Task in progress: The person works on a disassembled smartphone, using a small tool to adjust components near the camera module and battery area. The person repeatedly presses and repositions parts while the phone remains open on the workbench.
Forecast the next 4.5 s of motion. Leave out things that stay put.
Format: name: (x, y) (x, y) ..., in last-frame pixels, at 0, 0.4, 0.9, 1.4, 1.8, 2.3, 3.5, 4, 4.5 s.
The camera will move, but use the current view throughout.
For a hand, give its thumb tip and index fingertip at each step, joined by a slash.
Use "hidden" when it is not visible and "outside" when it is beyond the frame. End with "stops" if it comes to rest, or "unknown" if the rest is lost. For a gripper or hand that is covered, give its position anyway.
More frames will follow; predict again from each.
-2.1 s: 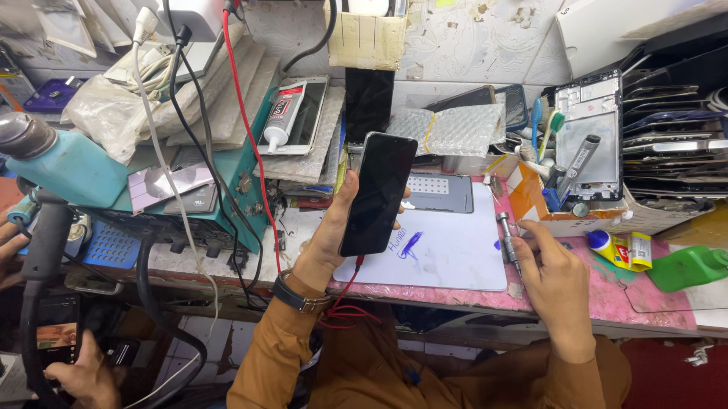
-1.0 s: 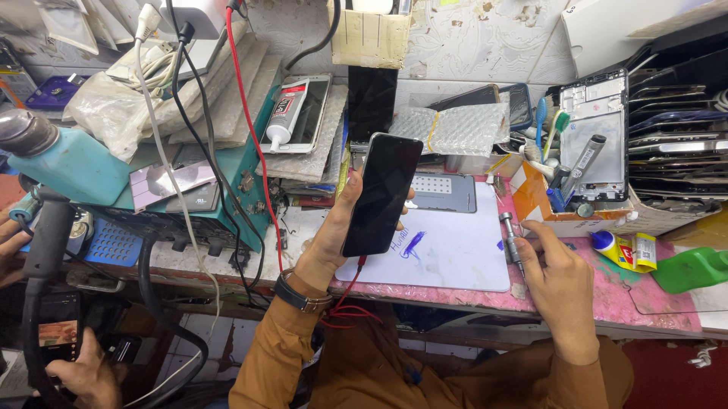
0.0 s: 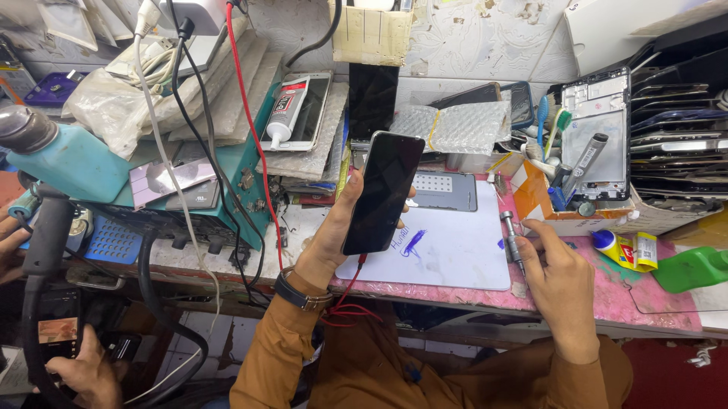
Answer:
opened Samsung smartphone: (382, 193) (382, 192) (382, 193) (382, 193) (424, 212) (429, 253) (419, 251) (413, 246) (405, 247)
small thin metal pry tool: hidden hidden hidden hidden hidden hidden (535, 252) (388, 216) (385, 219)
left hand: (352, 174)/(399, 168) (351, 174)/(399, 168) (353, 172)/(402, 174) (352, 173)/(401, 176) (419, 241)/(419, 191) (443, 288)/(447, 231) (372, 265)/(364, 224) (367, 255)/(358, 207) (375, 276)/(345, 186)
right hand: (517, 238)/(525, 223) (518, 239)/(526, 223) (518, 238)/(527, 222) (519, 240)/(527, 222) (518, 242)/(526, 226) (533, 240)/(532, 234) (533, 260)/(545, 257) (379, 221)/(382, 212) (370, 218)/(372, 213)

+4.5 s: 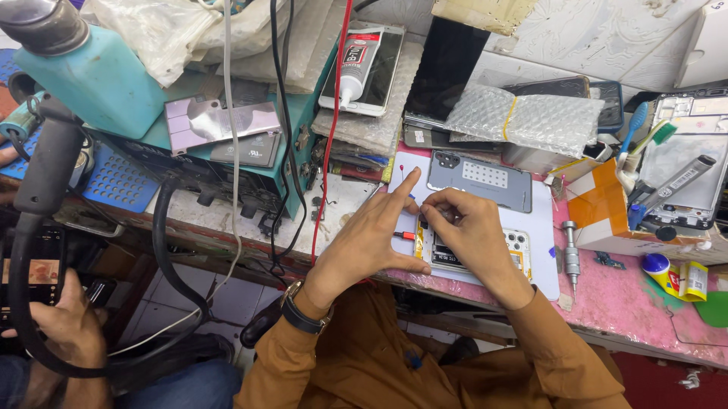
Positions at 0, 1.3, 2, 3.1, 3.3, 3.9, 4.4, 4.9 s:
small thin metal pry tool: (444, 212) (436, 225) (438, 231) (436, 238) (435, 244) (436, 244) (459, 221) (453, 230)
left hand: (427, 274)/(414, 169) (424, 275)/(421, 174) (424, 268)/(421, 175) (422, 264)/(426, 176) (417, 263)/(425, 176) (419, 266)/(428, 180) (417, 217)/(411, 167) (404, 216)/(419, 192)
right hand: (427, 209)/(428, 203) (420, 225)/(417, 214) (421, 230)/(420, 221) (419, 235)/(418, 227) (418, 243)/(418, 233) (419, 244)/(419, 235) (467, 213)/(456, 211) (460, 230)/(450, 215)

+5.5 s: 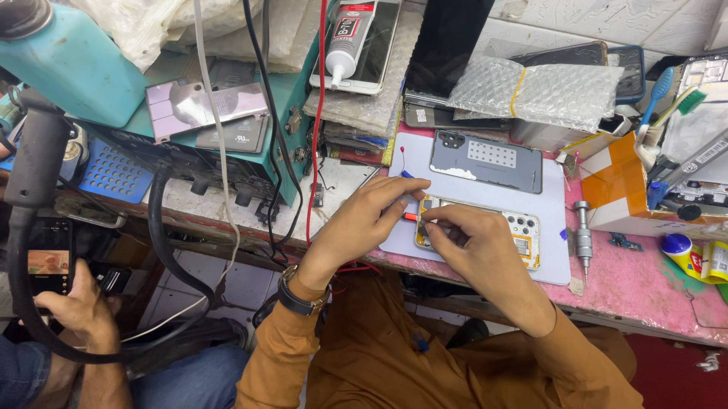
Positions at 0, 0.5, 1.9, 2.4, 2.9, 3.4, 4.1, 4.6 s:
left hand: (403, 204)/(423, 182) (404, 205)/(421, 183) (409, 240)/(437, 194) (415, 226)/(430, 189) stops
right hand: (431, 230)/(426, 214) (423, 230)/(419, 217) (438, 242)/(435, 231) (437, 236)/(434, 227) (442, 231)/(436, 223) (439, 233)/(435, 223) (435, 242)/(430, 232) (437, 239)/(434, 229)

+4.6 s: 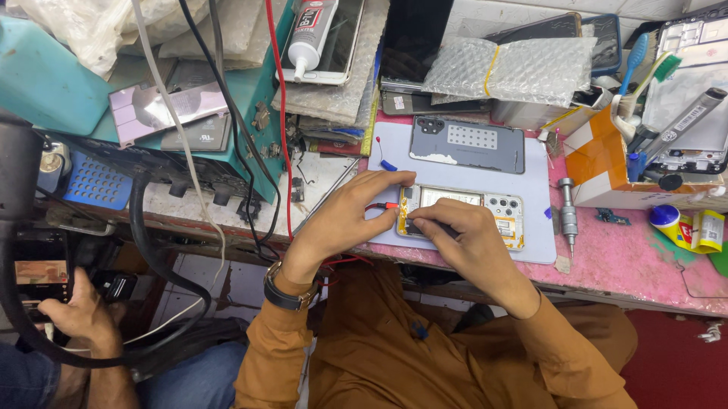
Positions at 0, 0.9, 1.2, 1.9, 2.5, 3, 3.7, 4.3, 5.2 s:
small thin metal pry tool: (415, 225) (416, 225) (415, 226) (414, 230) (448, 207) (447, 206) (445, 206) (484, 204) (567, 260)
left hand: (395, 213)/(409, 175) (396, 214)/(410, 175) (396, 215)/(410, 175) (397, 217)/(411, 180) (405, 243)/(411, 227) (398, 247)/(410, 230) (403, 240)/(400, 231) (422, 302)/(403, 291) (430, 248)/(436, 179)
right hand: (420, 224)/(416, 215) (422, 225)/(418, 216) (418, 227)/(415, 217) (416, 232)/(411, 221) (452, 207)/(450, 198) (453, 206)/(451, 196) (451, 206)/(449, 196) (493, 203)/(493, 191) (583, 261)/(574, 248)

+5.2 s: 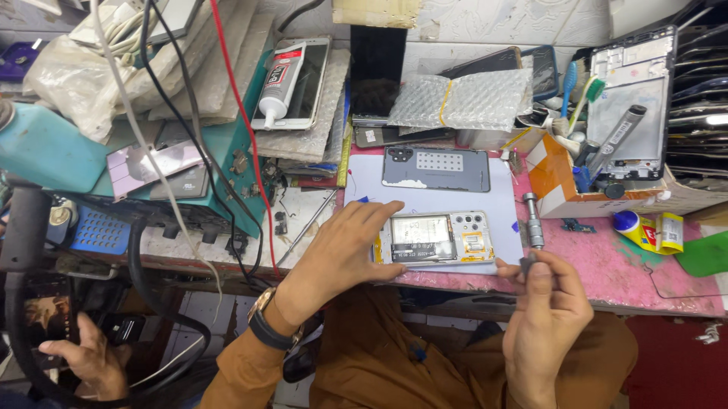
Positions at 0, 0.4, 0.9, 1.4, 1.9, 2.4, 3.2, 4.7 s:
opened Samsung smartphone: (435, 239) (417, 245) (438, 242) stops
small thin metal pry tool: (527, 267) (479, 260) (461, 223) (452, 204) (426, 178) (419, 184) stops
red charging cable: (272, 235) (275, 239) (314, 238) stops
left hand: (399, 267)/(398, 203) (414, 288)/(373, 239) (452, 308)/(422, 265) (423, 315)/(416, 245) (422, 307)/(413, 242) stops
right hand: (540, 267)/(533, 255) (491, 259)/(480, 248) (469, 222)/(461, 214) (462, 206)/(463, 198) (432, 180)/(429, 174) (424, 180)/(421, 176) (422, 184)/(417, 179) (421, 185)/(415, 180)

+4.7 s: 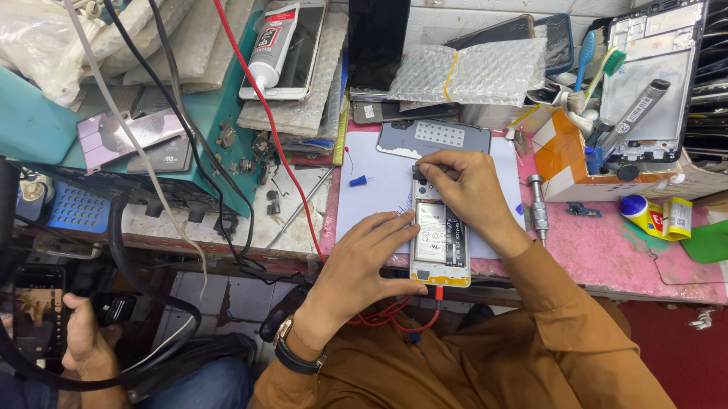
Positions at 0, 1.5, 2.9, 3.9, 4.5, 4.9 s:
small thin metal pry tool: (421, 170) (430, 162) (435, 158) (420, 175) stops
left hand: (424, 294)/(417, 224) (408, 197)/(404, 180) (394, 175)/(388, 181) (394, 178)/(405, 136) stops
right hand: (426, 166)/(420, 161) (437, 157)/(432, 155) (440, 158)/(436, 154) (430, 176)/(424, 167) stops

